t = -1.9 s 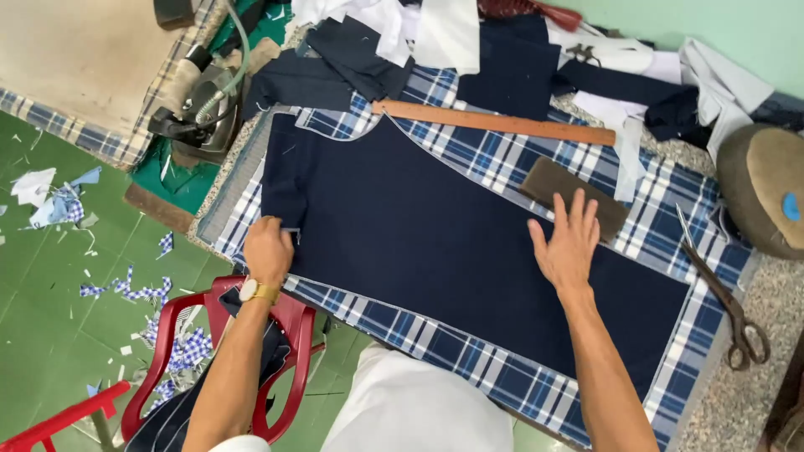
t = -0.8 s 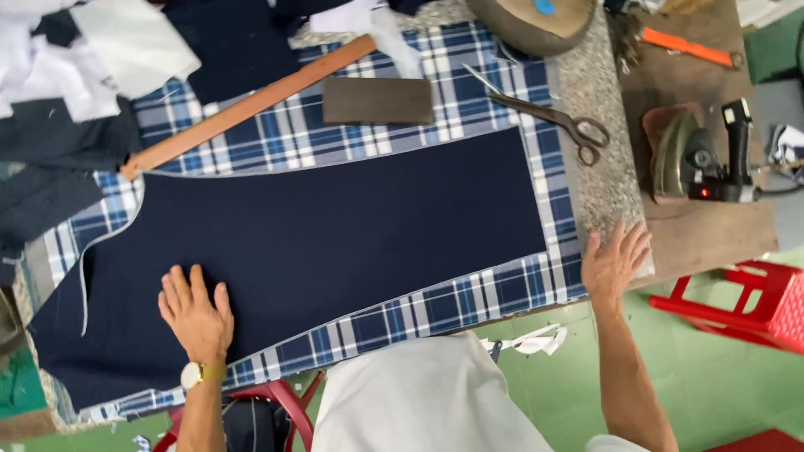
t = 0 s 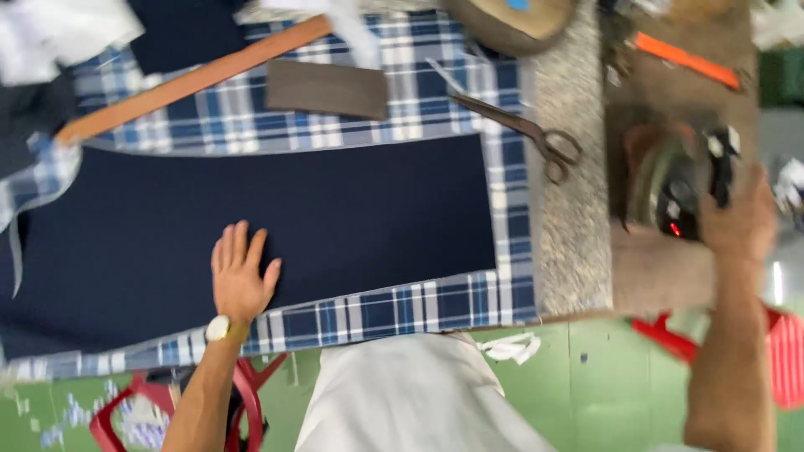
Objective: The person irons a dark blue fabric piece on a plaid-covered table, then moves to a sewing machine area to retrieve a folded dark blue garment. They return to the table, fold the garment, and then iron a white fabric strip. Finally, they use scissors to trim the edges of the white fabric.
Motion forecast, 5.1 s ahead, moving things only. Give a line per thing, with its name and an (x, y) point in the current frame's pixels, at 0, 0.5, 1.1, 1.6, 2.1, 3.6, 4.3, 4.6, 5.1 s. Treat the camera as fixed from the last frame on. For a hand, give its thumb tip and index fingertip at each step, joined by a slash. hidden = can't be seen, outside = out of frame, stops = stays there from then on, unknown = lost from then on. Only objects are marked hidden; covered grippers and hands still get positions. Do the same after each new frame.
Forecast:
steam iron with black handle: (685, 186) (610, 224) (532, 263) (128, 316) (79, 215) (326, 266) (229, 313) (396, 273) (509, 254)
left hand: (278, 259)/(263, 232) (283, 255)/(264, 225) (278, 262)/(262, 232) (92, 308)/(63, 287) (91, 309)/(60, 290) (80, 313)/(56, 290) (81, 312)/(58, 288) stops

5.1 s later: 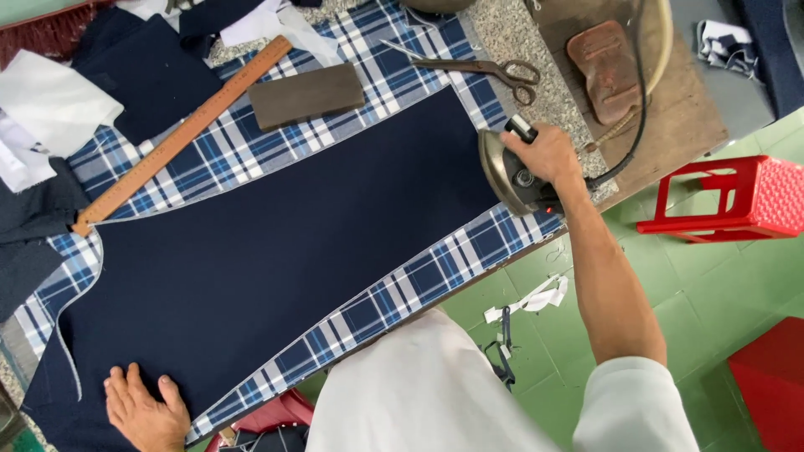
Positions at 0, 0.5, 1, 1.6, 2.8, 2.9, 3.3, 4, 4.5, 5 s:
steam iron with black handle: (521, 169) (456, 173) (456, 123) (459, 228) (199, 370) (235, 368) (369, 258) (602, 168) (670, 47) hidden
left hand: (164, 378)/(132, 366) (164, 376)/(132, 364) (162, 381)/(131, 369) (158, 383)/(127, 370) (110, 412)/(112, 390) (143, 393)/(131, 384) (158, 386)/(133, 384) (300, 287)/(275, 281) stops
right hand: (501, 134)/(524, 152) (427, 159)/(456, 162) (444, 73)/(468, 92) (477, 172)/(501, 199) (149, 426)/(188, 385) (180, 421)/(220, 387) (331, 233)/(367, 235) (553, 157)/(586, 169) (632, 28)/(659, 67) (586, 50)/(592, 42)

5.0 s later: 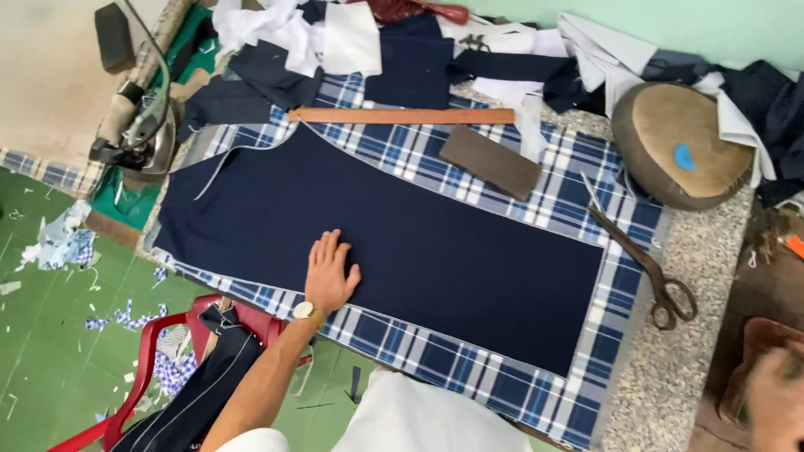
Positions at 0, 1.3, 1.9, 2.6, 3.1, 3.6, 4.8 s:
navy trouser panel: (377, 232) (388, 208) (373, 217) (355, 282) (348, 277) (342, 262) (405, 189)
loose white thread: hidden hidden (411, 177) (411, 177) (436, 223) hidden (209, 249)
left hand: (356, 266)/(348, 247) (231, 129)/(242, 112) (209, 221)/(239, 197) (222, 274)/(244, 262) (223, 276)/(245, 261) (215, 259)/(240, 244) (185, 182)/(221, 156)
right hand: (765, 335)/(780, 335) (630, 264)/(635, 259) (585, 361)/(584, 350) (482, 333)/(488, 320) (450, 231)/(450, 225) (483, 410)/(507, 377) (636, 370)/(639, 359)

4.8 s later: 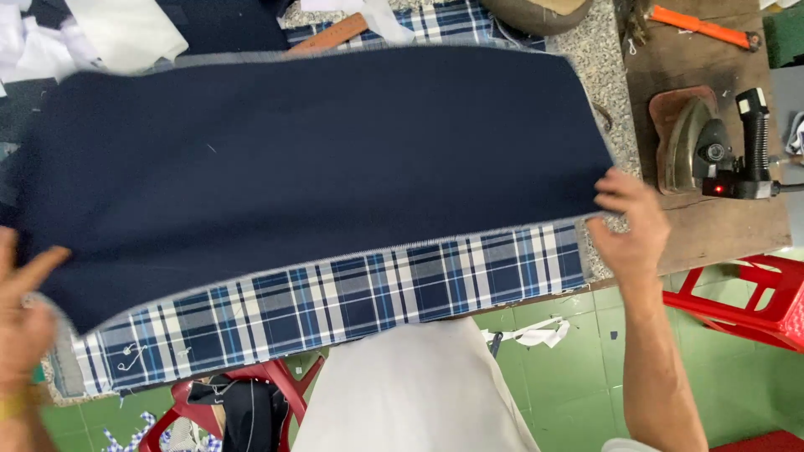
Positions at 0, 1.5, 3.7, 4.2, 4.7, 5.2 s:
navy trouser panel: (301, 163) (331, 236) (564, 364) outside outside outside
left hand: (38, 309)/(60, 254) (172, 242)/(149, 231) (505, 275)/(508, 255) (740, 283)/(738, 281) outside outside
right hand: (601, 205)/(601, 195) (576, 215)/(565, 245) unknown

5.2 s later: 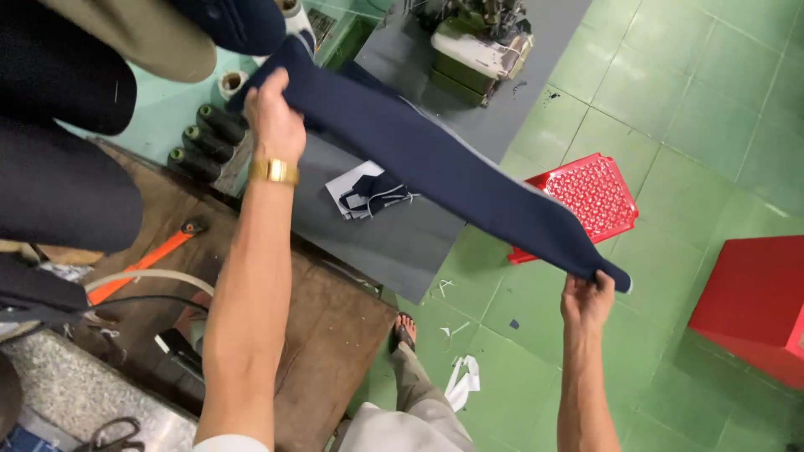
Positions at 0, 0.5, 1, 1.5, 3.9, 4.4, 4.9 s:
navy trouser panel: (433, 163) (344, 243) (344, 243) (344, 243) (344, 243) (344, 243) (423, 41)
bundle of small white and navy fabric pieces: (368, 191) (368, 191) (368, 191) (368, 191) (368, 191) (368, 191) (392, 181)
left hand: (289, 112)/(283, 67) (397, 446)/(401, 430) outside outside outside (389, 183)/(356, 159) (407, 190)/(378, 177)
right hand: (596, 269)/(600, 263) (462, 384)/(462, 384) outside outside (453, 346)/(431, 348) (489, 223)/(464, 227) (520, 181)/(515, 187)

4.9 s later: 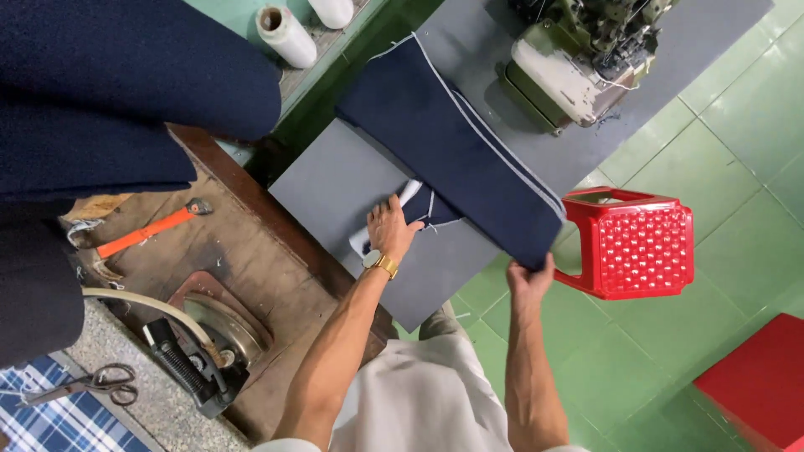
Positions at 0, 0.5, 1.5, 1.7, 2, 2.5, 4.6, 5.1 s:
navy trouser panel: (455, 151) (480, 167) (488, 186) (504, 200) (508, 210) (408, 183) outside outside
bundle of small white and navy fabric pieces: (408, 213) (396, 254) (428, 170) (458, 157) (466, 168) (461, 201) outside outside
left hand: (422, 226)/(395, 203) (403, 253)/(389, 251) (439, 175)/(417, 163) (467, 154)/(444, 126) (455, 176)/(437, 148) (454, 242)/(442, 216) outside outside
right hand: (551, 247)/(544, 249) (596, 271)/(596, 269) (595, 303)/(596, 300) (599, 311)/(605, 302) (627, 319)/(629, 314) (465, 241)/(485, 218) unknown

